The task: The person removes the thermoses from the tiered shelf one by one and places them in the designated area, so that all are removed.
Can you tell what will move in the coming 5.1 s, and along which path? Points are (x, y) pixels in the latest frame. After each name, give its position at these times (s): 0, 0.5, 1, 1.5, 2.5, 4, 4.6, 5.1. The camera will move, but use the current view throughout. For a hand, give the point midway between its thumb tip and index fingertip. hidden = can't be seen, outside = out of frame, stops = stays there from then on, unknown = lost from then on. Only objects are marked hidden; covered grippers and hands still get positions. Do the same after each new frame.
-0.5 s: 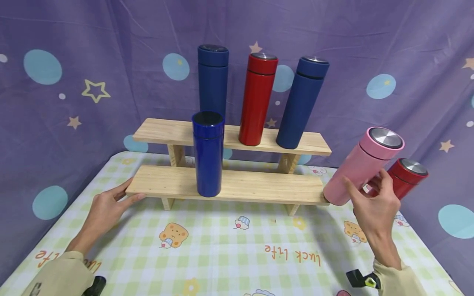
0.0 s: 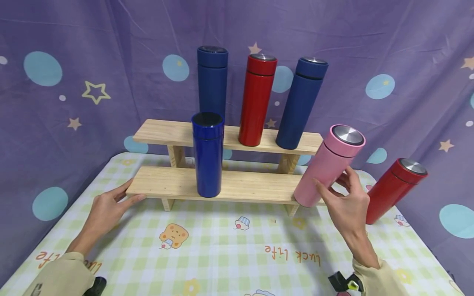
pink thermos: (329, 165) (295, 162) (266, 157) (260, 157) stops
right hand: (321, 172) (289, 167) (261, 163) (255, 161) (304, 177) (386, 195) (384, 195) (382, 193)

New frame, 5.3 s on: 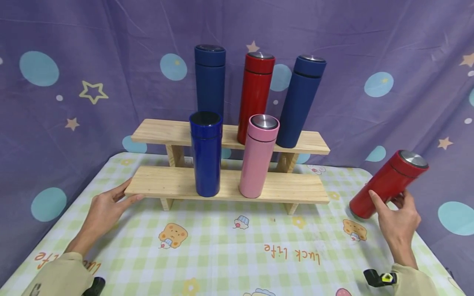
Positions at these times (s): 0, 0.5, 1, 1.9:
red thermos: (388, 184) (386, 176) (376, 168) (330, 162)
right hand: (380, 188) (376, 181) (364, 175) (321, 168)

